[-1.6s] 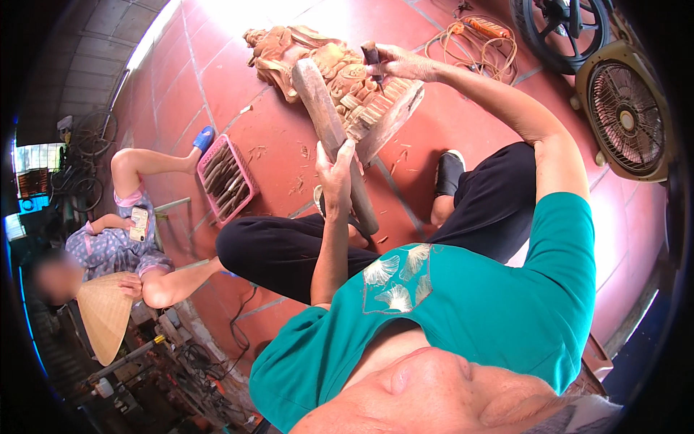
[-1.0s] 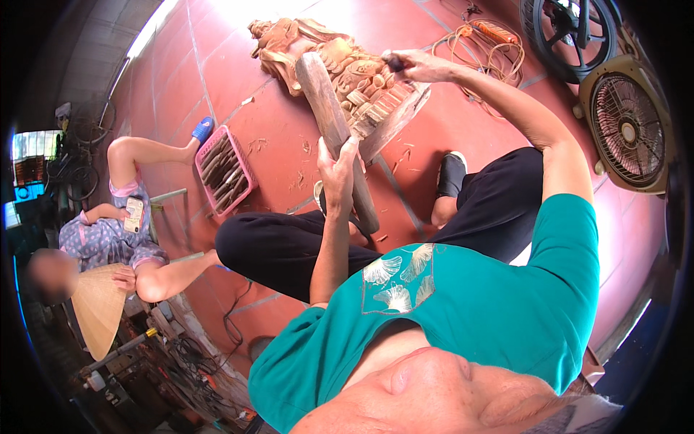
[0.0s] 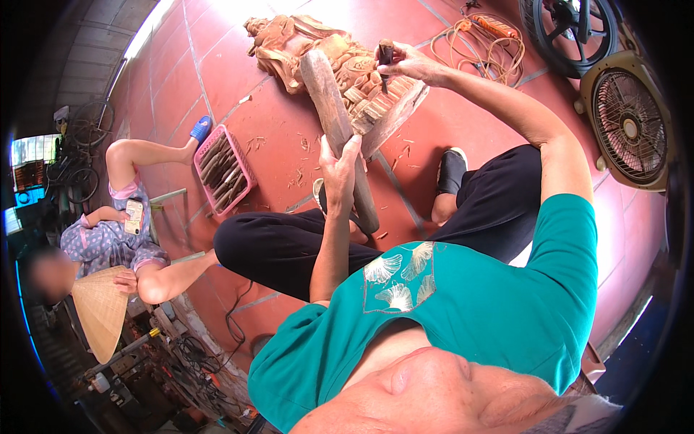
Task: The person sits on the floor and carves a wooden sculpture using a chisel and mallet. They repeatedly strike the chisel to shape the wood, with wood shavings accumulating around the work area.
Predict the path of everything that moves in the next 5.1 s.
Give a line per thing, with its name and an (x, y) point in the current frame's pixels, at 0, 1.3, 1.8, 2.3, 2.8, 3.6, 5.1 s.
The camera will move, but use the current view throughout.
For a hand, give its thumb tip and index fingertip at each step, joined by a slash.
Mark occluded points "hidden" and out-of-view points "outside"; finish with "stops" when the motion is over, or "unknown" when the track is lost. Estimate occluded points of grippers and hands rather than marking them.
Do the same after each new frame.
long wooden mallet: (339, 139) (344, 89) (337, 78) (345, 74) (337, 86) (345, 86) (352, 79)
dark-handled carving chisel: (385, 63) (386, 65) (392, 65) (391, 66) (397, 66) (399, 67) (394, 72)
left hand: (355, 138)/(350, 136) (364, 80)/(347, 40) (362, 67)/(343, 25) (373, 66)/(354, 18) (366, 72)/(349, 35) (376, 78)/(354, 30) (381, 76)/(365, 28)
right hand: (378, 71)/(374, 60) (375, 72)/(372, 67) (385, 66)/(384, 63) (383, 68)/(382, 61) (390, 62)/(390, 64) (394, 70)/(396, 62) (388, 77)/(390, 64)

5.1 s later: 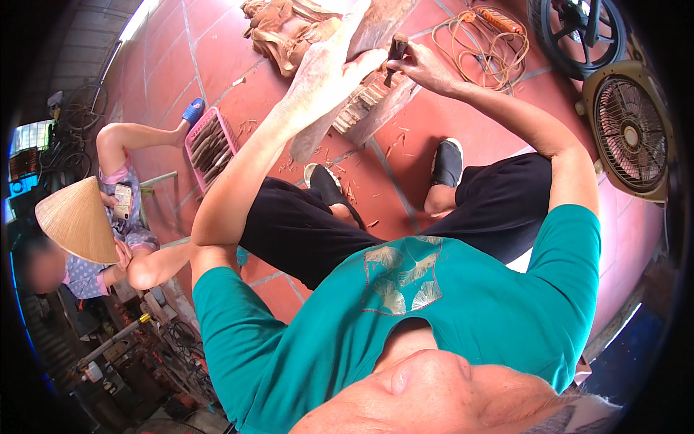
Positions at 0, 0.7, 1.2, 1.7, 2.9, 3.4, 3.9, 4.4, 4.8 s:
long wooden mallet: (349, 63) (346, 75) (352, 83) (349, 83) (333, 148) (336, 146) (336, 147) (325, 129) (349, 123)
dark-handled carving chisel: (394, 59) (402, 57) (398, 67) (402, 61) (390, 64) (389, 67) (387, 68) (382, 72) (379, 74)
left hand: (380, 62)/(365, 11) (373, 69)/(360, 24) (375, 84)/(370, 35) (370, 81)/(362, 38) (348, 148)/(342, 147) (352, 150)/(346, 146) (353, 151)/(346, 148) (354, 138)/(334, 126) (373, 134)/(346, 117)
right hand: (387, 63)/(390, 50) (396, 57)/(396, 53) (390, 66)/(391, 54) (398, 55)/(397, 53) (384, 73)/(383, 54) (382, 77)/(383, 59) (382, 80)/(379, 56) (380, 89)/(371, 55) (378, 92)/(374, 70)

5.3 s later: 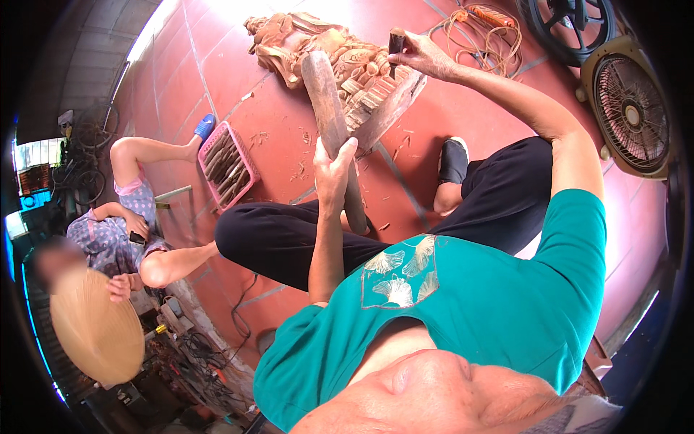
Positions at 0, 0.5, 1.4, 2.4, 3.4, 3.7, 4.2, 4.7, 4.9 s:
long wooden mallet: (335, 141) (343, 139) (348, 124) (341, 137) (357, 121) (341, 138) (348, 133) (340, 127) (347, 121)
dark-handled carving chisel: (395, 52) (380, 66) (369, 72) (382, 62) (380, 73) (388, 63) (390, 69) (390, 72) (382, 74)
left hand: (353, 139)/(345, 136) (360, 142)/(352, 138) (365, 133)/(350, 127) (358, 137)/(350, 135) (371, 132)/(348, 122) (360, 140)/(349, 137) (366, 141)/(355, 137) (362, 138)/(347, 129) (370, 134)/(356, 127)
right hand: (389, 59)/(388, 46) (376, 75)/(373, 56) (368, 86)/(371, 69) (378, 69)/(379, 57) (372, 85)/(376, 72) (384, 69)/(385, 60) (384, 77)/(384, 65) (385, 84)/(387, 71) (381, 84)/(388, 72)

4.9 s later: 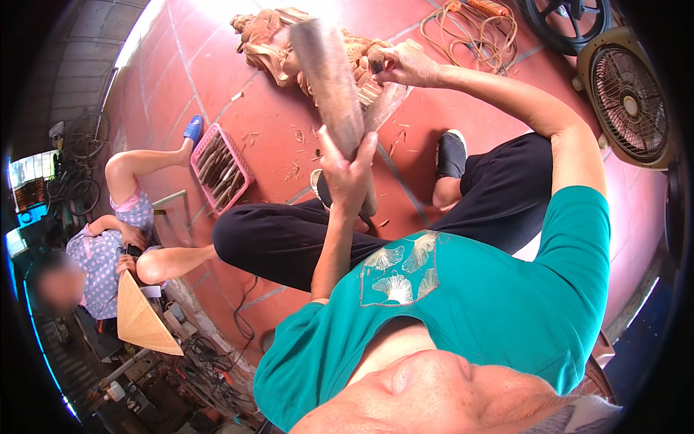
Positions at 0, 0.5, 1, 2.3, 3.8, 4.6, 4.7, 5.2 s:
long wooden mallet: (343, 119) (355, 117) (339, 127) (337, 128) (349, 125) (281, 84) (283, 84) (304, 79)
dark-handled carving chisel: (377, 68) (380, 68) (390, 49) (387, 60) hidden (382, 46) (383, 46) (382, 54)
left hand: (368, 132)/(352, 125) (371, 130)/(349, 123) (359, 139)/(347, 134) (358, 139)/(345, 133) (364, 134)/(345, 115) (307, 60)/(303, 58) (308, 62)/(306, 59) (332, 63)/(320, 46)
right hand: (376, 78)/(382, 66) (370, 80)/(373, 68) (383, 62)/(385, 53) (385, 69)/(383, 59) (368, 74)/(363, 65) (374, 51)/(376, 46) (373, 51)/(376, 47) (372, 59)/(375, 51)

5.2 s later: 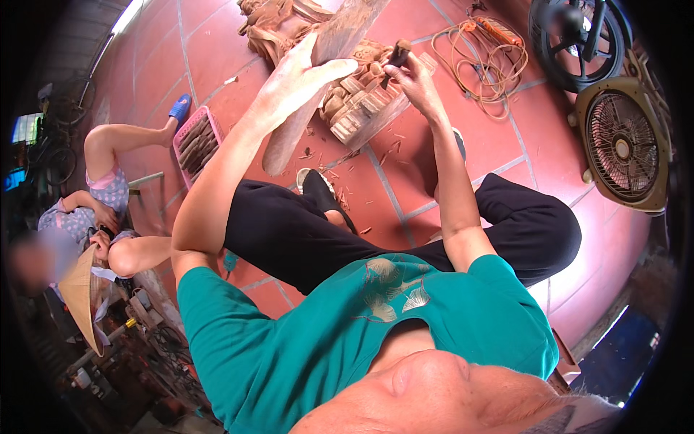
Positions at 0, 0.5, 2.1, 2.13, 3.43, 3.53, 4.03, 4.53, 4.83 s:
long wooden mallet: (319, 76) (337, 74) (337, 89) (334, 88) (339, 78) (339, 79) (344, 79) (337, 77) (343, 71)
dark-handled carving chisel: (395, 63) (383, 64) (410, 71) (413, 72) (391, 68) (390, 69) (396, 65) (407, 68) (401, 67)
left hand: (355, 65)/(340, 45) (364, 79)/(340, 48) (369, 89)/(339, 63) (366, 88)/(336, 62) (381, 78)/(354, 46) (370, 83)/(345, 55) (378, 82)/(353, 57) (369, 75)/(347, 52) (382, 71)/(361, 30)
right hand: (384, 66)/(387, 59) (373, 71)/(379, 61) (405, 66)/(406, 62) (412, 65)/(411, 63) (381, 68)/(386, 61) (380, 67)/(385, 59) (390, 59)/(390, 58) (402, 66)/(399, 64) (395, 67)/(396, 63)

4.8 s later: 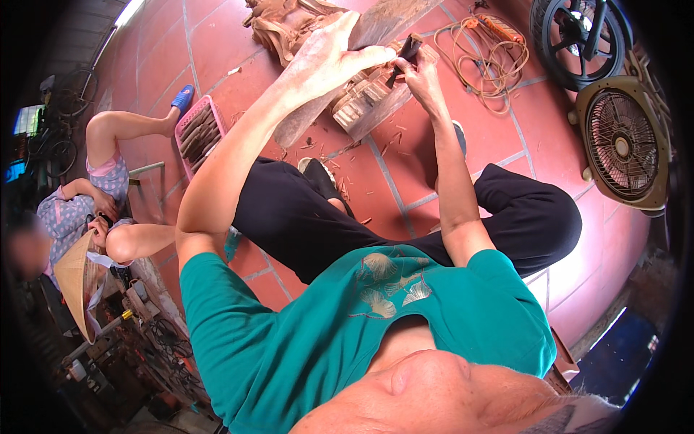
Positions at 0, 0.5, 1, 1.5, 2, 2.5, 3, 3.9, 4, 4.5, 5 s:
long wooden mallet: (347, 56) (350, 60) (343, 69) (351, 70) (354, 71) (358, 67) (364, 60) (356, 65) (355, 64) (356, 68) (360, 69)
dark-handled carving chisel: (403, 59) (400, 60) (418, 68) (413, 63) (410, 65) (404, 63) (405, 63) (416, 64) (416, 65) (404, 65) (411, 64)
left hand: (385, 57)/(365, 20) (391, 59)/(365, 24) (374, 68)/(350, 48) (380, 75)/(357, 44) (384, 78)/(359, 41) (387, 75)/(364, 43) (400, 68)/(372, 38) (386, 69)/(359, 44) (388, 68)/(358, 42) (389, 77)/(360, 45) (387, 78)/(362, 49)
right hand: (397, 58)/(399, 54) (392, 59)/(396, 54) (417, 58)/(413, 60) (409, 60)/(407, 56) (406, 61)/(405, 57) (397, 64)/(401, 59) (399, 64)/(400, 59) (412, 59)/(409, 59) (413, 59)/(411, 57) (399, 60)/(402, 55) (408, 55)/(405, 53)

